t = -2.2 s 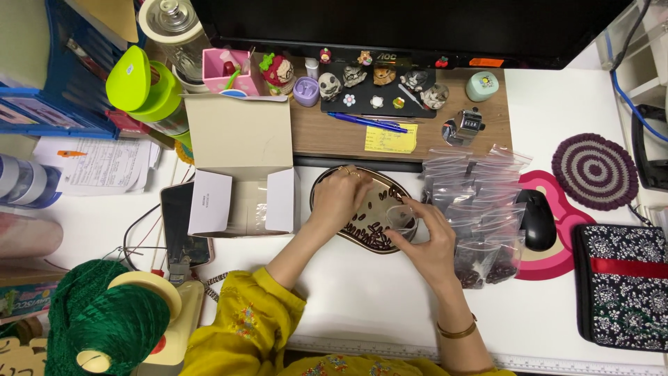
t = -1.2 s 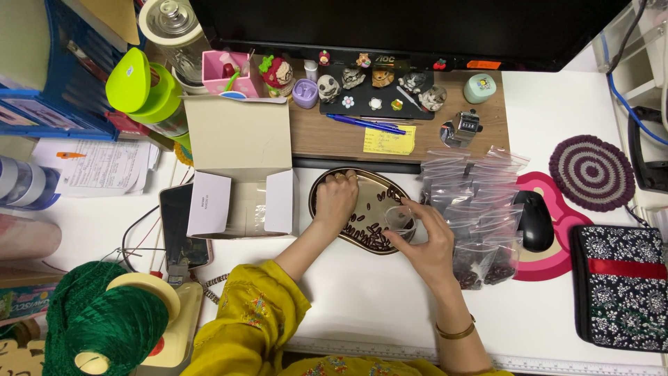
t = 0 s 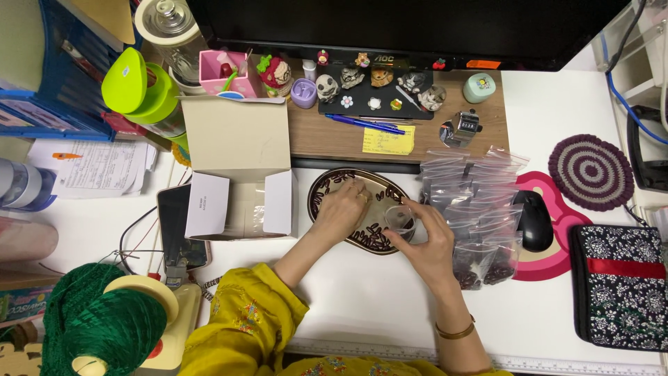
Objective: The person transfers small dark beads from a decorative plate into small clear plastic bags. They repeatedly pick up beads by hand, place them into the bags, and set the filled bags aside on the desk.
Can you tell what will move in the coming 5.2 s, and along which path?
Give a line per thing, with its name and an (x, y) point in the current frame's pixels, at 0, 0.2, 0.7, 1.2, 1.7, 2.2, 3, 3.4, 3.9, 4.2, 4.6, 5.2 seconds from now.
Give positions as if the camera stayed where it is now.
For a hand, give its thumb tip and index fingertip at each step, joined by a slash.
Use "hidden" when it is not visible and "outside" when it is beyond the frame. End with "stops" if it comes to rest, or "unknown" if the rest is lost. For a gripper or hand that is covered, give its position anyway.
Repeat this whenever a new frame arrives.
left hand: (368, 199)/(366, 202) (394, 208)/(394, 204) (359, 218)/(355, 210) (398, 213)/(394, 203) (353, 218)/(350, 210) (354, 203)/(356, 197) (345, 217)/(342, 212) (389, 212)/(390, 205) (355, 213)/(348, 211) (356, 210)/(349, 209) (384, 211)/(380, 205) (365, 229)/(361, 229)

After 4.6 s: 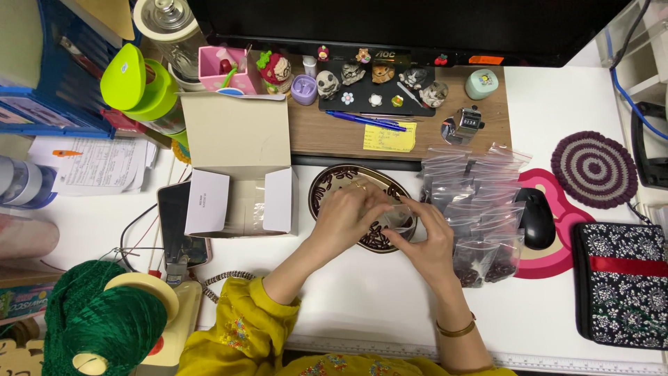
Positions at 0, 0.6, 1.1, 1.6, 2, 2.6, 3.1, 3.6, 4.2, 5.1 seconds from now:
small clear zip bag: (400, 220) (401, 221) (400, 222) (401, 223) (401, 222) (400, 221) (400, 222) (401, 220) (402, 221) (527, 277)
left hand: (386, 210)/(382, 204) (366, 228)/(363, 228) (355, 214)/(351, 214) (361, 194)/(356, 189) (352, 227)/(344, 218) (393, 206)/(389, 201) (336, 199)/(340, 199) (383, 204)/(385, 197) (361, 209)/(352, 207) (353, 208)/(355, 207)
right hand: (383, 229)/(402, 199) (385, 229)/(403, 199) (384, 230)/(403, 199) (385, 230)/(404, 199) (385, 230)/(404, 199) (384, 230)/(402, 200) (383, 230)/(401, 200) (385, 228)/(405, 198) (385, 229)/(403, 199) (504, 275)/(545, 255)

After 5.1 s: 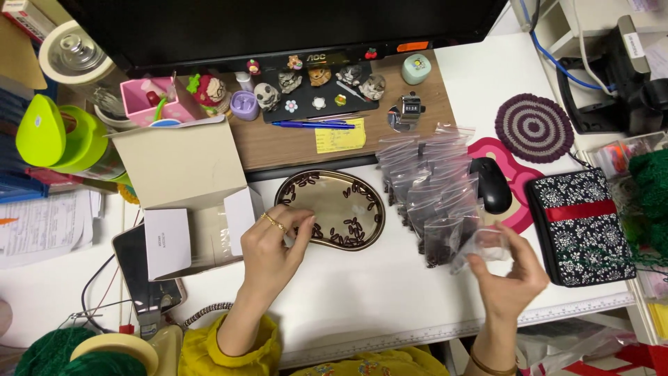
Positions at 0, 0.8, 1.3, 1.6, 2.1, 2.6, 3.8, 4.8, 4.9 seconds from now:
small clear zip bag: (482, 249) (458, 246) (455, 245) (455, 248) (454, 245) (464, 251) stops
small clear zip bag: (215, 236) (217, 233) (218, 220) (218, 223) (199, 226) (306, 243) (331, 220) (337, 247) (341, 248)
left hand: (310, 218)/(311, 216) (203, 242)/(194, 219) (203, 229)/(200, 212) (219, 240)/(203, 217) (181, 227)/(178, 220) (292, 229)/(288, 223) (309, 227)/(313, 238) (334, 266)/(333, 256) (336, 272)/(337, 250)
right hand: (467, 250)/(497, 224) (472, 230)/(491, 210) (466, 232)/(479, 215) (475, 237)/(484, 217) (474, 235)/(482, 221) (320, 275)/(313, 255) (341, 239)/(351, 250) (328, 258)/(314, 228) (326, 260)/(316, 226)

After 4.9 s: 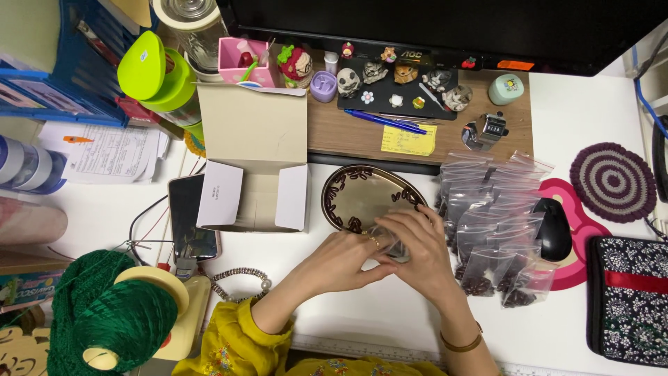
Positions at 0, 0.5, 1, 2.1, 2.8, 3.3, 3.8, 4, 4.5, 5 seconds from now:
small clear zip bag: (394, 247) (421, 227) (404, 231) (412, 224) (407, 224) (410, 223) (411, 221) (426, 221) (418, 223) (417, 222)
left hand: (386, 269)/(389, 247) (363, 222)/(362, 206) (357, 219)/(360, 219) (368, 210)/(365, 209) (381, 208)/(379, 205) (361, 224)/(361, 219) (403, 210)/(406, 200) (383, 225)/(384, 219) (391, 210)/(392, 207) (360, 212)/(343, 192)
right hand: (374, 254)/(375, 219) (400, 235)/(413, 207) (381, 241)/(396, 209) (392, 233)/(414, 201) (388, 234)/(409, 201) (389, 235)/(410, 201) (392, 234)/(415, 198) (405, 230)/(428, 197) (399, 230)/(421, 197) (398, 231)/(422, 199)

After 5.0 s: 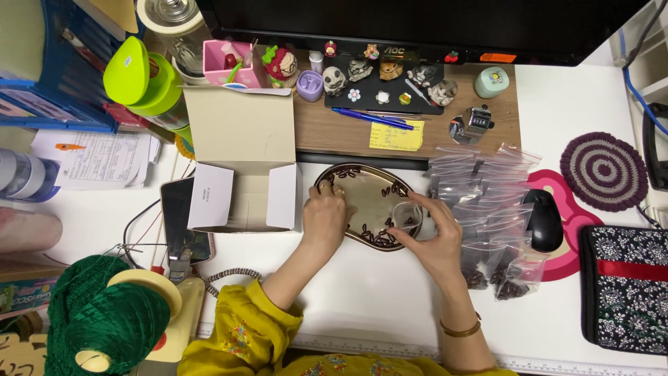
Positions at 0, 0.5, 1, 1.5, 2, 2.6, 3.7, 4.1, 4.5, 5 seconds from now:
small clear zip bag: (407, 218) (407, 218) (402, 221) (404, 220) (403, 219) (404, 221) (433, 216) (434, 218) (420, 221) (413, 222)
left hand: (352, 211)/(335, 191) (359, 220)/(361, 205) (364, 208)/(358, 208) (366, 232)/(363, 220) (358, 222)/(357, 221) (402, 205)/(400, 200) (309, 202)/(315, 171) (316, 196)/(321, 180) (358, 212)/(337, 209) (361, 220)/(345, 220)
right hand: (388, 228)/(411, 195) (389, 229)/(409, 195) (383, 233)/(402, 197) (386, 231)/(407, 196) (385, 230)/(404, 195) (386, 230)/(406, 195) (413, 223)/(440, 193) (413, 224)/(440, 193) (399, 228)/(423, 196) (394, 230)/(415, 197)

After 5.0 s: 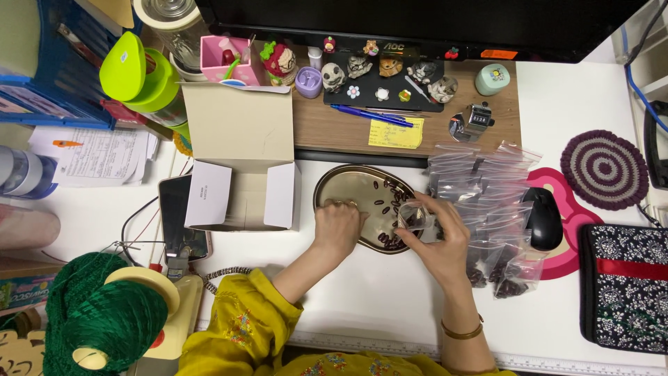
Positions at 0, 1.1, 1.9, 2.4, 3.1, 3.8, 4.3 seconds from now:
small clear zip bag: (414, 219) (420, 218) (428, 214) stops
left hand: (362, 217)/(346, 217) (374, 204)/(373, 209) (382, 212)/(380, 212) (415, 204)/(418, 197) (383, 189)/(373, 193) (375, 187)/(379, 190) (423, 207)/(425, 203)
right hand: (395, 228)/(416, 194) (400, 225)/(422, 195) (404, 222)/(430, 190) stops

